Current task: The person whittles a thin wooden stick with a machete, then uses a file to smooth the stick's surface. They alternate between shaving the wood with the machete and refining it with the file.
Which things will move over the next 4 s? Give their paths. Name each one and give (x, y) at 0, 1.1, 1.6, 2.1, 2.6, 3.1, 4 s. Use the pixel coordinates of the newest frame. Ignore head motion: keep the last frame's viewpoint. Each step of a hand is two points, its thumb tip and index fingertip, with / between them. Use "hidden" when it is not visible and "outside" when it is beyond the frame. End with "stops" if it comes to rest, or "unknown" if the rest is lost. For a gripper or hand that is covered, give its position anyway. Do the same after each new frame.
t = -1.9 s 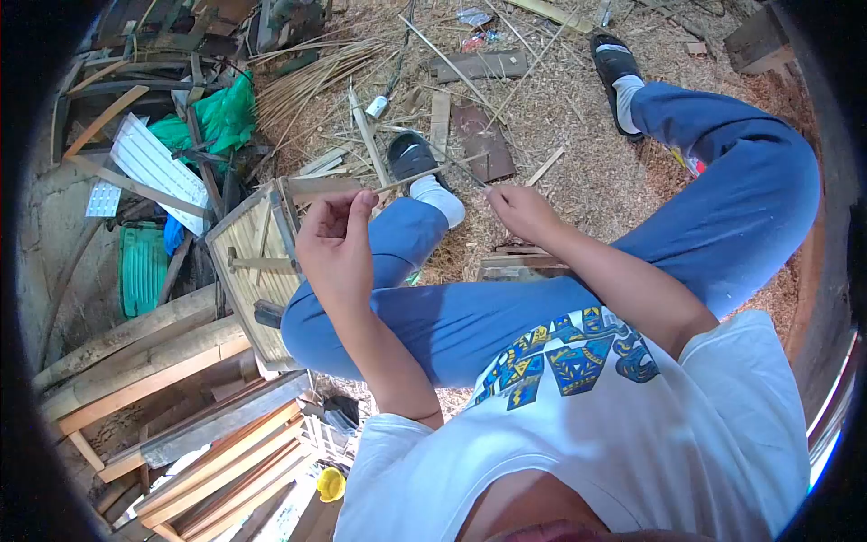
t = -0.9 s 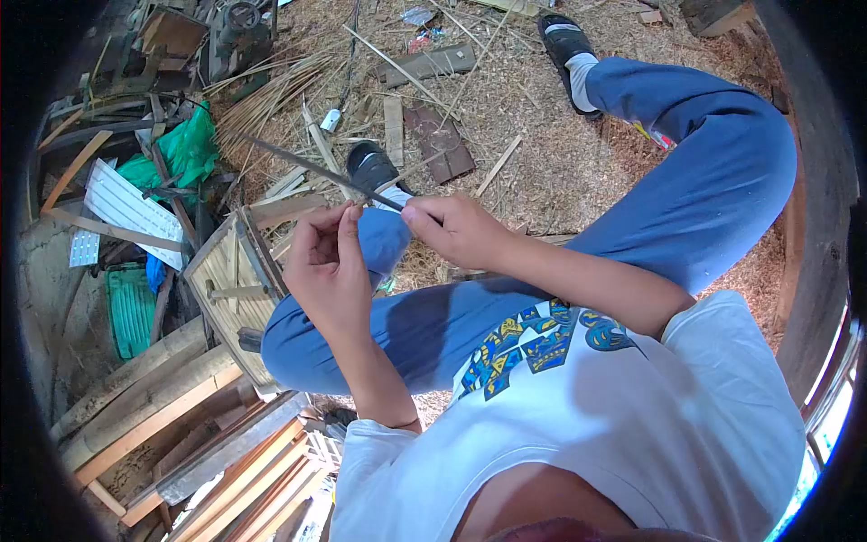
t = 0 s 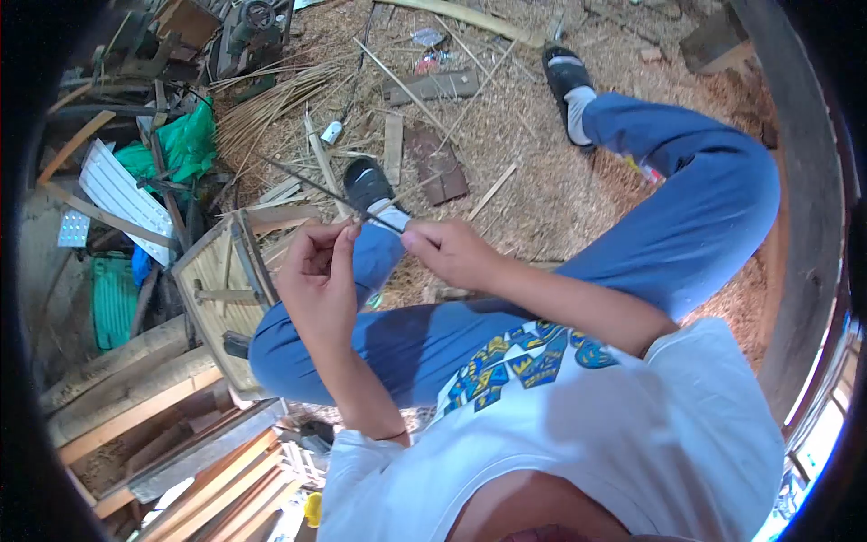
thin wooden stick: (387, 205) (374, 205) (369, 195) (398, 187) (406, 180) (405, 182) (391, 185)
machete with black handle: (366, 214) (413, 198) (367, 209) (373, 198) (389, 188) (409, 193) (412, 193)
left hand: (348, 230)/(345, 233) (331, 219)/(332, 224) (320, 207)/(320, 213) (343, 199)/(343, 208) (351, 188)/(348, 199) (347, 190)/(344, 199) (327, 184)/(326, 194)
right hand: (404, 242)/(414, 252) (425, 209)/(433, 226) (402, 236)/(417, 246) (417, 231)/(430, 249) (422, 218)/(433, 247) (430, 212)/(440, 243) (426, 209)/(431, 223)

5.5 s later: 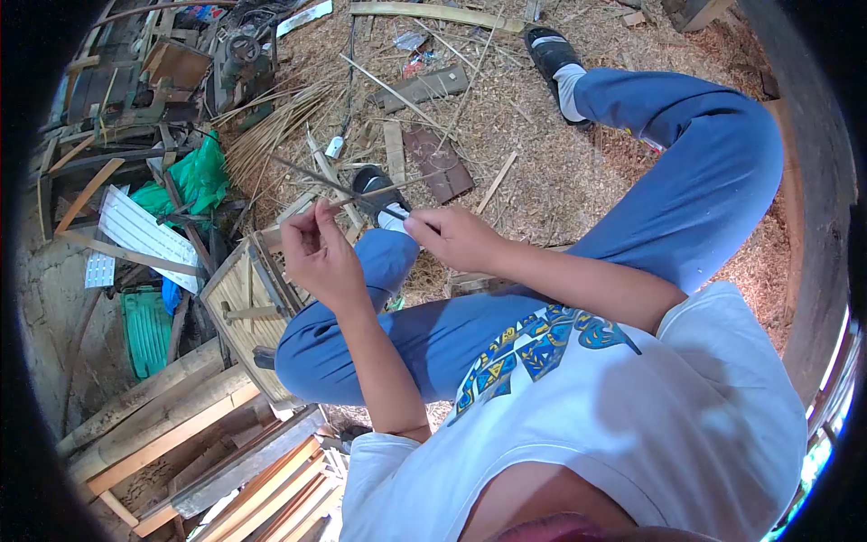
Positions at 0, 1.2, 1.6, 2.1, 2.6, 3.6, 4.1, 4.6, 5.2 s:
thin wooden stick: (377, 191) (366, 193) (362, 193) (370, 191) (353, 192) (317, 179) (350, 158) (328, 179) (303, 206)
machete with black handle: (373, 203) (402, 202) (420, 190) (420, 197) (427, 195) (398, 120) (370, 118) (353, 138) (377, 108)
left hand: (320, 205)/(322, 215) (319, 199)/(318, 209) (323, 191)/(326, 206) (319, 183)/(321, 196) (306, 185)/(311, 198) (212, 188)/(225, 192) (239, 188)/(253, 163) (305, 177)/(313, 166) (273, 191)/(277, 187)
right hand: (408, 225)/(423, 236) (422, 210)/(432, 219) (437, 205)/(445, 217) (436, 208)/(446, 216) (449, 210)/(460, 217) (410, 182)/(418, 171) (384, 187)/(396, 182) (365, 198)/(377, 192) (384, 161)/(395, 154)

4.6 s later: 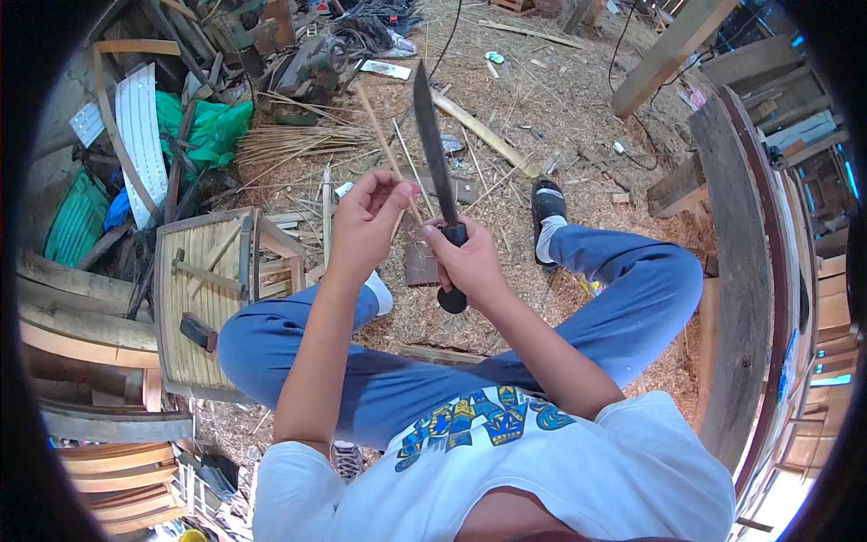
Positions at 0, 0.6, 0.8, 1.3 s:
thin wooden stick: (409, 199) (387, 203) (390, 201) (460, 193)
machete with black handle: (442, 184) (473, 176) (473, 151) (512, 92)
left hand: (403, 185)/(407, 183) (377, 176)/(374, 177) (389, 183)/(382, 183) (463, 199)/(454, 195)
right hand: (425, 229)/(430, 232) (457, 211)/(459, 213) (458, 191)/(460, 191) (488, 110)/(494, 123)

